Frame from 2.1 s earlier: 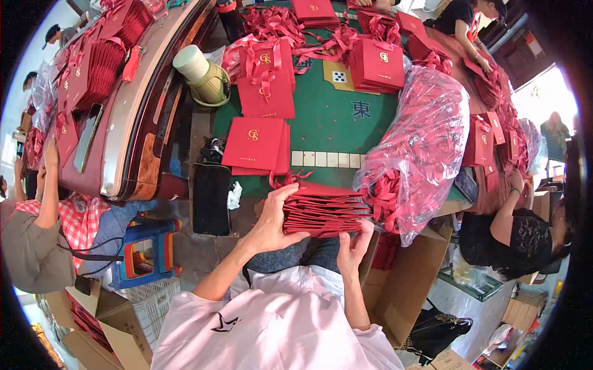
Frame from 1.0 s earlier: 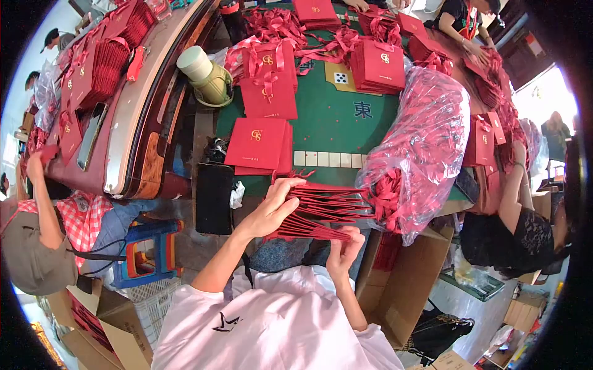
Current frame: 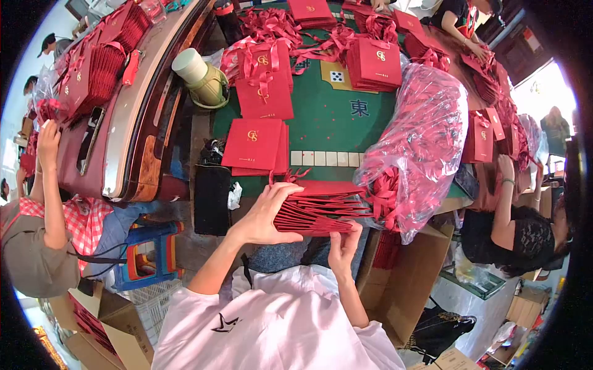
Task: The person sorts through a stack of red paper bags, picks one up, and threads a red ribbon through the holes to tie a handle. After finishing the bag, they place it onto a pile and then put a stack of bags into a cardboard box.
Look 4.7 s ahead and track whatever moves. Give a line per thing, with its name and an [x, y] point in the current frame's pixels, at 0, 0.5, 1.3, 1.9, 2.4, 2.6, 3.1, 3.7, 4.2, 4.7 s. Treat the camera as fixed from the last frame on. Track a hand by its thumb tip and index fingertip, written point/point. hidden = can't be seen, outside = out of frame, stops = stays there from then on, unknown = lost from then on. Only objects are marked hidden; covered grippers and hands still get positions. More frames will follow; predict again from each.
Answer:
stack of red paper bags with ribbon handles: [318, 209] [317, 214] [331, 211] [331, 211] [325, 211] [324, 212] [323, 208] [327, 207] [319, 207] [316, 207]
left hand: [299, 235]/[302, 190] [316, 206]/[303, 187] [308, 243]/[313, 190] [309, 227]/[312, 195] [301, 195]/[311, 183] [300, 190]/[310, 180] [304, 213]/[309, 183] [309, 220]/[310, 185] [296, 180]/[308, 175] [295, 179]/[307, 176]
right hand: [332, 230]/[343, 224] [333, 237]/[343, 231] [357, 225]/[365, 216] [354, 220]/[369, 205] [352, 223]/[365, 215] [351, 231]/[365, 223] [350, 218]/[360, 209] [348, 214]/[364, 198] [347, 218]/[359, 209] [342, 217]/[354, 208]

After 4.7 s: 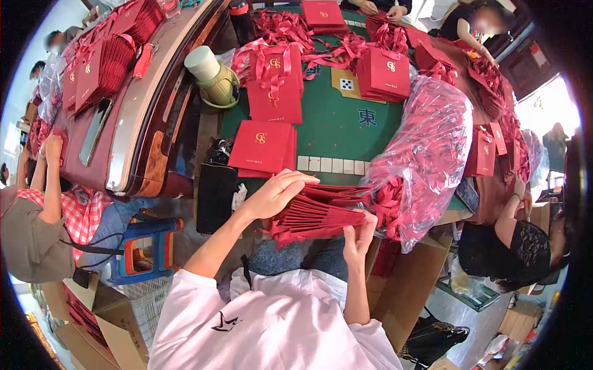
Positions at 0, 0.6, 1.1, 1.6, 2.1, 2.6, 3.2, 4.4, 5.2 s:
left hand: [302, 184]/[314, 182] [308, 224]/[314, 185] [304, 224]/[308, 177] [312, 227]/[298, 167] [311, 223]/[306, 177] [308, 227]/[305, 174] [307, 228]/[305, 177] [301, 228]/[299, 197] [300, 229]/[296, 197]
right hand: [345, 223]/[357, 215] [347, 220]/[375, 194] [329, 222]/[351, 201] [329, 226]/[348, 201] [317, 228]/[350, 198] [315, 234]/[349, 196] [344, 233]/[377, 200] [331, 232]/[351, 208] [335, 238]/[349, 231]

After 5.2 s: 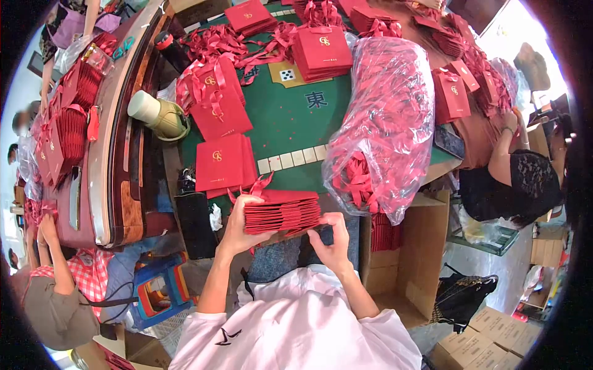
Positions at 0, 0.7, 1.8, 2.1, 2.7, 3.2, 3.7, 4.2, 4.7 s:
stack of red paper bags with ribbon handles: [282, 213] [282, 213] [281, 212] [282, 213] [301, 195] [286, 223] [294, 237] [293, 227] [278, 134]
left hand: [274, 231]/[258, 203] [274, 232]/[259, 202] [273, 231]/[259, 203] [269, 227]/[261, 208] [272, 230]/[256, 206] [280, 228]/[279, 215] [281, 246]/[267, 208] [280, 233]/[279, 204] [260, 139]/[253, 124]
right hand: [310, 231]/[321, 221] [311, 231]/[322, 216] [301, 233]/[313, 184] [301, 227]/[299, 206] [322, 223]/[324, 209] [302, 252]/[293, 232] [310, 223]/[311, 201] [306, 207]/[312, 190] [290, 105]/[295, 102]

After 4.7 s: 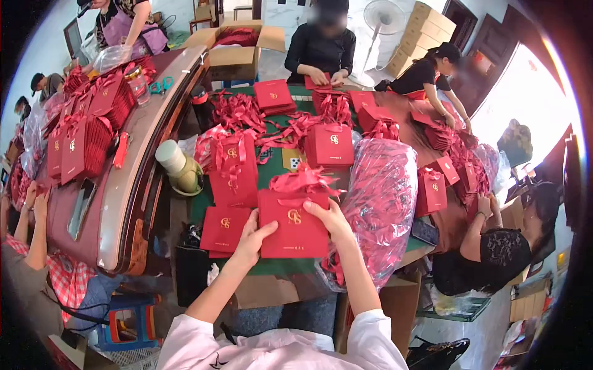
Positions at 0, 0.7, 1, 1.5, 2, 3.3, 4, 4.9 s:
stack of red paper bags with ribbon handles: [294, 223] [309, 196] [314, 195] [320, 199] stops
red paper bag with ribbon handle: [234, 189] [234, 189] [234, 189] [234, 189] [234, 189] [233, 177] [240, 162] [238, 158]
left hand: [276, 222]/[270, 207] [299, 196]/[291, 192] [305, 197]/[295, 191] [309, 199]/[300, 191] [312, 196]/[294, 191] [220, 206]/[219, 185] [236, 160]/[235, 141] [238, 160]/[230, 141]
right hand: [306, 201]/[307, 196] [321, 207]/[337, 201] [318, 221]/[336, 204] [309, 245]/[323, 224] [306, 249]/[316, 230] [254, 184]/[259, 185] [254, 161]/[258, 145] [257, 176]/[254, 167]

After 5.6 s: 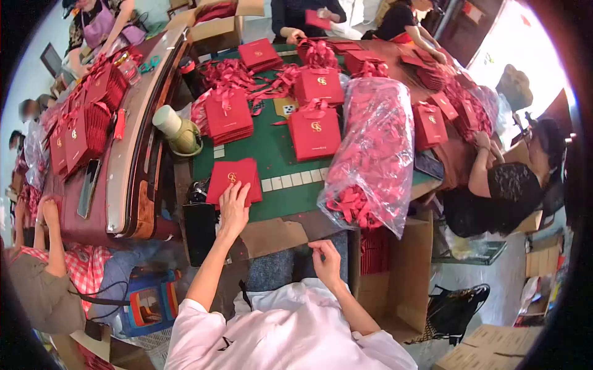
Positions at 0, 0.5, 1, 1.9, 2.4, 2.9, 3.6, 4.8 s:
red paper bag with gold logo: [233, 182] [274, 221] [284, 223] [284, 223] [284, 223] [283, 225] [285, 229] [288, 235]
red ribbon: hidden [344, 204] [320, 220] [300, 232] [295, 233] [294, 233] [291, 232] [298, 234]
left hand: [246, 206]/[247, 184] [287, 246]/[297, 233] [304, 238]/[300, 222] [297, 231]/[301, 226] [279, 234]/[275, 223] [289, 217]/[290, 199] [292, 212]/[294, 209] [293, 218]/[299, 216]
right hand: [316, 250]/[312, 245] [330, 212]/[336, 208] [307, 247]/[309, 241] [313, 217]/[308, 221] [309, 219]/[314, 222] [305, 215]/[307, 215] [298, 218]/[302, 218] [307, 209]/[312, 210]

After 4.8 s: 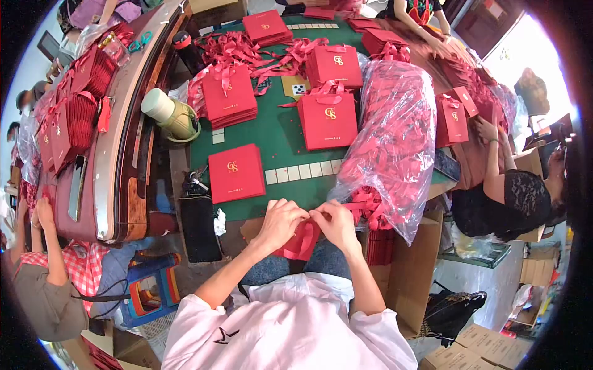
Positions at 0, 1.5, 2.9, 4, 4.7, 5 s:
red ribbon: [305, 237] [301, 219] [297, 224] [304, 238] stops
left hand: [300, 219]/[306, 217] [294, 220]/[291, 213] [280, 221]/[280, 218] [288, 232]/[289, 228] [289, 223]/[287, 217] [294, 211]/[287, 204]
right hand: [316, 210]/[321, 211] [301, 216]/[300, 213] [288, 226]/[292, 225] [294, 221]/[295, 220] [315, 199]/[323, 203] [312, 205]/[319, 204]

